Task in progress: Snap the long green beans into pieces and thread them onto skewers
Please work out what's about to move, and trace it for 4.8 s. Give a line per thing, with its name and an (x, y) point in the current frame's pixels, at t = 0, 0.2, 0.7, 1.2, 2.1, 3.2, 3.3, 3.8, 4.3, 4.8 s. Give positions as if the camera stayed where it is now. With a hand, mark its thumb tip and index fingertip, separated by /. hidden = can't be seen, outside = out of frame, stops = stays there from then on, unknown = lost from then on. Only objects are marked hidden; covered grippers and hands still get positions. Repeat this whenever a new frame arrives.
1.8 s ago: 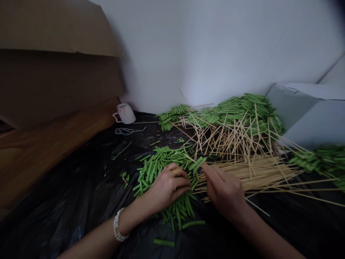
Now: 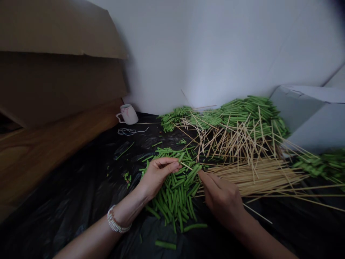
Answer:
green bean piece: (192, 171) (192, 171) (193, 172) (192, 173) (193, 173) (199, 167) (198, 167) (195, 169) stops
green bean piece: (180, 162) (180, 162) (181, 163) (181, 165) (189, 170) (197, 165) (196, 165) (193, 168) stops
green bean piece: hidden hidden hidden hidden hidden (182, 162) (178, 158) (178, 156) (179, 159) (179, 160)
left hand: (180, 164)/(179, 161) (181, 165)/(179, 162) (182, 167)/(179, 164) (183, 169)/(181, 167) (190, 177)/(189, 175) (185, 169)/(183, 168) (183, 165)/(182, 165) (180, 161)/(181, 162) (182, 164)/(180, 162) (181, 165)/(178, 163)

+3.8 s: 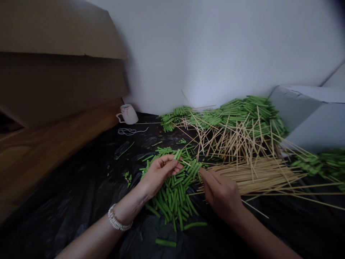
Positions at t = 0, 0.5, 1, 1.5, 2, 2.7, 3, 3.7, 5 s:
green bean piece: (178, 155) (179, 158) (179, 160) (180, 161) (181, 164) (187, 169) (191, 166) stops
left hand: (180, 161)/(181, 162) (182, 163)/(180, 161) (181, 164)/(178, 162) (181, 164)/(178, 162) (182, 168)/(179, 165) (187, 175)/(184, 172) (170, 177)/(180, 179) (173, 181)/(175, 179) (177, 167)/(179, 166)

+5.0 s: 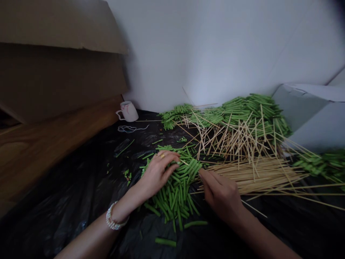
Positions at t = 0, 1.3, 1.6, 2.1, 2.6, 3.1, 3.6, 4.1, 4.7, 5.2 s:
green bean piece: (177, 162) (180, 162) (180, 161) (185, 169) (188, 164) (189, 164) (188, 164) (187, 166) stops
green bean piece: hidden hidden hidden hidden hidden hidden (178, 161) (180, 161) (182, 164) (184, 168)
left hand: (177, 165)/(180, 164) (182, 166)/(180, 163) (181, 165)/(180, 161) (184, 172)/(183, 169) (176, 178)/(179, 178) (182, 176)/(181, 177) (179, 163)/(181, 161) (182, 163)/(180, 160) (183, 167)/(182, 163) (184, 170)/(182, 170)

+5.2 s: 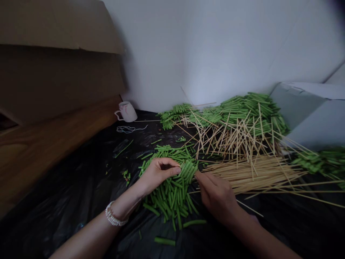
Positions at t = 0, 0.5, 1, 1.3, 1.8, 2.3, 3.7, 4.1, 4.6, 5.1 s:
bamboo skewer: (195, 173) (200, 167) (198, 168) (198, 168) (196, 170) (196, 170) (196, 171) (194, 172) (195, 172) (196, 153)
green bean piece: (192, 172) (197, 166) (196, 166) (195, 166) (193, 168) (193, 168) (192, 169) (192, 171) (192, 170) (164, 144)
green bean piece: (190, 170) (195, 164) (193, 165) (193, 165) (191, 167) (191, 167) (190, 168) (189, 169) (190, 169) (161, 143)
green bean piece: (188, 169) (192, 163) (191, 163) (190, 163) (188, 165) (188, 166) (187, 167) (187, 168) (187, 168) (159, 142)
green bean piece: (185, 168) (189, 161) (188, 162) (187, 162) (185, 164) (185, 164) (185, 166) (184, 167) (184, 166) (156, 142)
green bean piece: (182, 168) (186, 161) (185, 161) (185, 161) (183, 164) (183, 164) (182, 165) (181, 166) (182, 165) (154, 140)
green bean piece: hidden hidden hidden (177, 157) (178, 159) (178, 159) (179, 161) (179, 164) (180, 164) (151, 139)
left hand: (182, 170)/(180, 170) (180, 176)/(180, 172) (179, 175)/(181, 174) (174, 160)/(178, 158) (179, 164)/(179, 160) (177, 161)/(178, 159) (179, 164)/(177, 162) (180, 167)/(178, 165) (184, 170)/(184, 169) (157, 144)/(156, 144)
right hand: (202, 179)/(192, 173) (207, 174)/(197, 167) (205, 175)/(196, 169) (206, 175)/(196, 169) (204, 177)/(194, 171) (203, 177)/(194, 171) (202, 178)/(194, 172) (203, 179)/(193, 173) (203, 179)/(193, 173) (220, 165)/(210, 155)

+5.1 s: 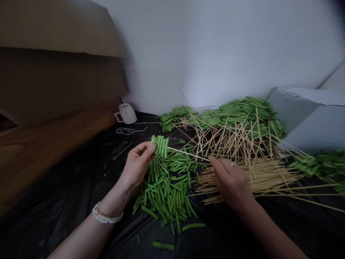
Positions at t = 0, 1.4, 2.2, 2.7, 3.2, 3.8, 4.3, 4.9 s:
bamboo skewer: hidden hidden hidden hidden hidden hidden (203, 171) (169, 161)
left hand: (157, 146)/(156, 147) (167, 153)/(168, 152) (169, 155)/(170, 154) (170, 156)/(171, 155) (187, 189)/(188, 188) (186, 183)/(187, 183) (180, 166)/(180, 166) (144, 141)/(145, 146)
right hand: (219, 168)/(209, 158) (219, 153)/(217, 146) (213, 176)/(210, 180) (207, 176)/(207, 183) (196, 186)/(184, 169) (196, 186)/(181, 171) (205, 175)/(192, 165) (202, 185)/(185, 178)

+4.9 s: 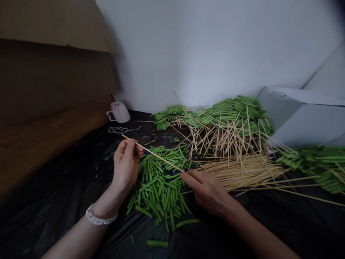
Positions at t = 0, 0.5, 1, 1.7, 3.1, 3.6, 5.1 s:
bamboo skewer: (163, 160) (198, 158) (199, 144) (188, 173) (186, 166) (184, 168) (189, 167)
green bean piece: hidden hidden hidden (175, 166) (170, 158) (171, 159) (187, 166)
left hand: (137, 140)/(138, 146) (169, 166)/(172, 164) (172, 179)/(171, 178) (172, 170)/(175, 167) (170, 162)/(170, 159) (170, 163)/(169, 161) (174, 167)/(175, 167)
right hand: (196, 183)/(179, 176) (201, 174)/(187, 162) (197, 173)/(190, 165) (195, 173)/(187, 163) (203, 175)/(188, 163) (198, 176)/(186, 165) (199, 173)/(189, 166)

